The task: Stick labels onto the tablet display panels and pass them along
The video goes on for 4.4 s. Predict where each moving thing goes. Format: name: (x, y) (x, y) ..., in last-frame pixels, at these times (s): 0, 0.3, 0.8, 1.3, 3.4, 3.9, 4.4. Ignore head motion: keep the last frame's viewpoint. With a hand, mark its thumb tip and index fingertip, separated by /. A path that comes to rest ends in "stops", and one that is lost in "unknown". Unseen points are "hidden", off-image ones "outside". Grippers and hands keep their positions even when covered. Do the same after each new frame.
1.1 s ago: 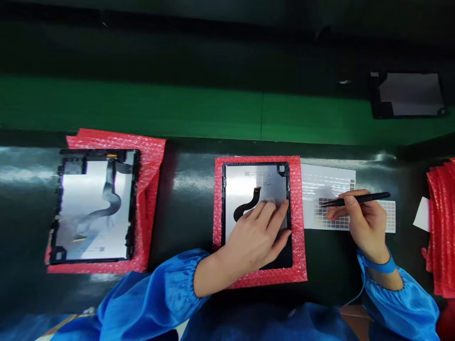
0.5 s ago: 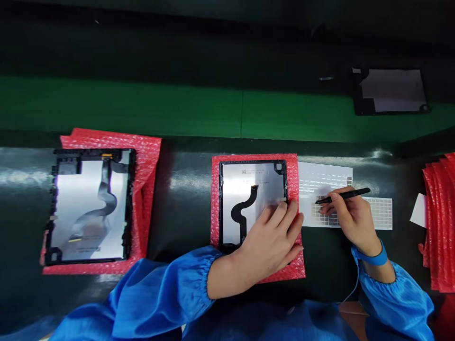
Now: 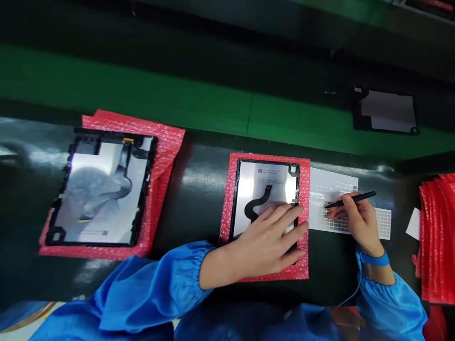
black tweezers: (351, 199) (351, 199) (333, 187) (262, 171) outside outside (291, 250)
tablet display panel with flex cable: (265, 208) (265, 208) (265, 208) (265, 208) (192, 51) (93, 2) (93, 2)
red bubble wrap bag: (266, 217) (266, 217) (266, 217) (266, 217) (195, 63) (100, 14) (100, 14)
tablet display panel with flex cable: (385, 111) (385, 111) (385, 111) (385, 111) (385, 111) (334, 104) (291, 99)
red bubble wrap bag: hidden hidden hidden hidden outside outside (256, 233)
left hand: (305, 251)/(307, 224) (240, 197)/(243, 187) (230, 194)/(231, 180) (235, 201)/(235, 192) (177, 34)/(161, 13) unknown
right hand: (344, 195)/(339, 201) (342, 194)/(339, 199) (328, 180)/(323, 190) (248, 168)/(253, 175) outside outside (302, 244)/(280, 242)

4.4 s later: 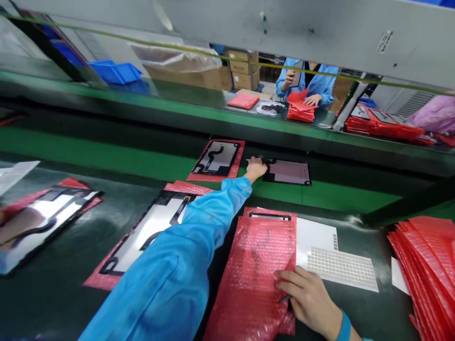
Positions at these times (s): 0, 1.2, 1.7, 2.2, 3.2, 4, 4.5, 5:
black tweezers: (286, 298) (293, 280) (324, 258) (361, 243) (356, 232) (338, 236) (309, 237) (309, 237)
tablet display panel with flex cable: (286, 171) (276, 178) (265, 167) (252, 241) (270, 252) (266, 253) stops
red bubble wrap bag: (255, 279) (259, 271) (261, 265) stops
left hand: (268, 164)/(264, 159) (270, 177)/(262, 169) (259, 156)/(253, 155) (227, 248)/(222, 235) (255, 298)/(290, 233) (282, 267)/(287, 260) (286, 270)/(288, 253) (286, 270)/(290, 247)
right hand: (296, 293)/(275, 289) (287, 269)/(283, 259) (319, 256)/(311, 247) (366, 229)/(351, 242) (347, 227)/(345, 232) (333, 228)/(331, 237) (302, 230)/(303, 239) (302, 230)/(301, 238)

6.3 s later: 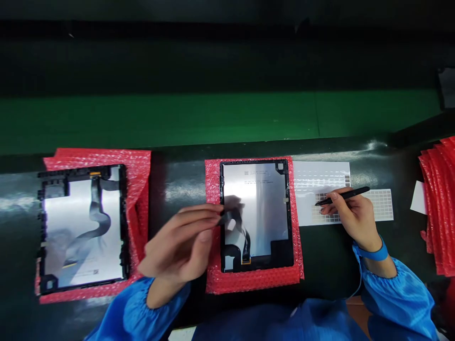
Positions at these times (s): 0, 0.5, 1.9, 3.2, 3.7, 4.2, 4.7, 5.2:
black tweezers: (343, 195) (343, 195) (249, 179) (410, 183) outside outside (306, 245) (318, 204)
tablet display panel with flex cable: (256, 215) (256, 215) (256, 215) (250, 163) (255, 70) (225, 55) stops
red bubble wrap bag: (253, 224) (253, 224) (253, 224) (242, 179) (249, 86) (212, 60) stops
red bubble wrap bag: hidden hidden hidden outside outside outside (257, 241) (266, 218)
left hand: (209, 224)/(219, 223) (222, 206)/(212, 177) (224, 212)/(218, 193) (223, 137)/(197, 122) (229, 48)/(202, 32) (303, 161)/(292, 145) (231, 191)/(205, 155) (321, 89)/(310, 88)
right hand: (329, 194)/(326, 198) (331, 193)/(328, 198) (229, 176)/(240, 181) (414, 173)/(388, 176) outside (404, 238)/(409, 216) (292, 248)/(284, 234) (309, 205)/(305, 198)

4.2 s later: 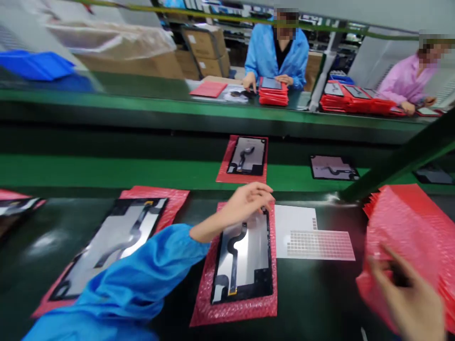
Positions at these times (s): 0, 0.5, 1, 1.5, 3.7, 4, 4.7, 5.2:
black tweezers: (397, 273) (277, 263) (293, 239) (283, 245) (298, 235) (297, 234) (316, 221) (333, 212)
tablet display panel with flex cable: (248, 156) (248, 156) (248, 156) (248, 156) (200, 151) (187, 157) (188, 161) (188, 161)
red bubble wrap bag: (244, 160) (244, 160) (244, 160) (244, 160) (196, 157) (183, 161) stops
tablet display panel with flex cable: (334, 168) (334, 168) (334, 168) (317, 168) (241, 252) stops
red bubble wrap bag: (402, 256) (241, 253) (250, 242) (258, 239) (240, 249) stops
left hand: (272, 196)/(270, 191) (228, 222)/(218, 197) (295, 163)/(289, 162) (296, 155)/(292, 154) (180, 145)/(182, 148) (169, 153)/(170, 155) (277, 250)/(280, 235) (292, 292)/(293, 252)
right hand: (349, 260)/(355, 246) (265, 264)/(261, 254) (285, 237)/(283, 234) (271, 255)/(278, 234) (290, 236)/(287, 233) (290, 235)/(287, 233) (311, 218)/(306, 225) (325, 207)/(326, 211)

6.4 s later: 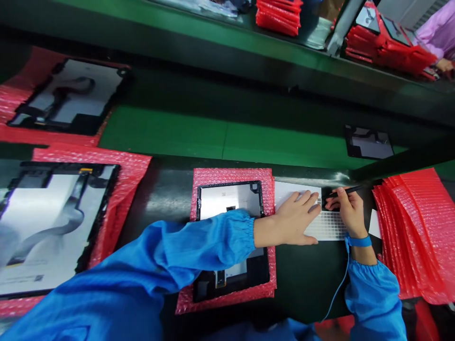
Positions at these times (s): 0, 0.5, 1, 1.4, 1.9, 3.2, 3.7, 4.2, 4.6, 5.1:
black tweezers: (343, 192) (345, 193) (279, 197) (279, 198) (281, 196) (313, 217) (310, 210) (217, 198) (219, 196) (221, 196)
red bubble wrap bag: (229, 240) (229, 240) (229, 240) (229, 240) (229, 240) (232, 232) stops
left hand: (317, 241)/(318, 206) (316, 262)/(317, 218) (260, 247)/(262, 225) (262, 247)/(262, 222) (263, 245)/(263, 216) (195, 218)/(188, 205) (197, 216)/(196, 202) (190, 218)/(192, 212) stops
right hand: (338, 186)/(334, 192) (343, 187)/(338, 191) (268, 194)/(272, 202) (268, 194)/(272, 202) (274, 192)/(276, 199) (301, 216)/(300, 221) (304, 205)/(305, 214) (198, 195)/(215, 202) (200, 195)/(214, 202) (203, 195)/(214, 201)

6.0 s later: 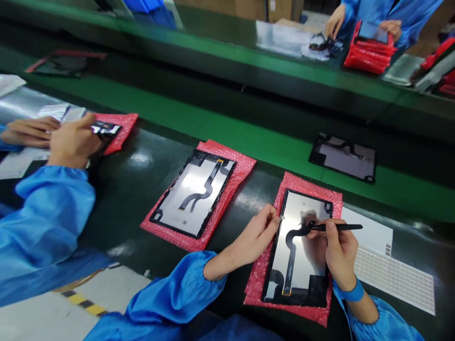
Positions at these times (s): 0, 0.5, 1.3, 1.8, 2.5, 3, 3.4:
black tweezers: (334, 227) (380, 249) outside outside (271, 259) (441, 314) (423, 250)
tablet display panel with flex cable: (299, 248) (284, 145) (250, 125) stops
red bubble wrap bag: (296, 248) (280, 145) (262, 124) stops
tablet display panel with flex cable: (343, 157) (343, 157) (330, 155) (336, 153) (312, 201) (304, 242) (308, 240)
red bubble wrap bag: hidden hidden outside outside (302, 254) (300, 251) (300, 251)
left hand: (281, 220)/(276, 226) (276, 122)/(270, 118) (322, 140)/(314, 128) (317, 126)/(311, 127) (273, 204)/(272, 180) (282, 262)/(276, 238) (292, 254)/(296, 234)
right hand: (327, 221)/(320, 224) (378, 242)/(363, 239) outside outside (268, 262)/(268, 243) (424, 312)/(393, 290) (437, 244)/(414, 246)

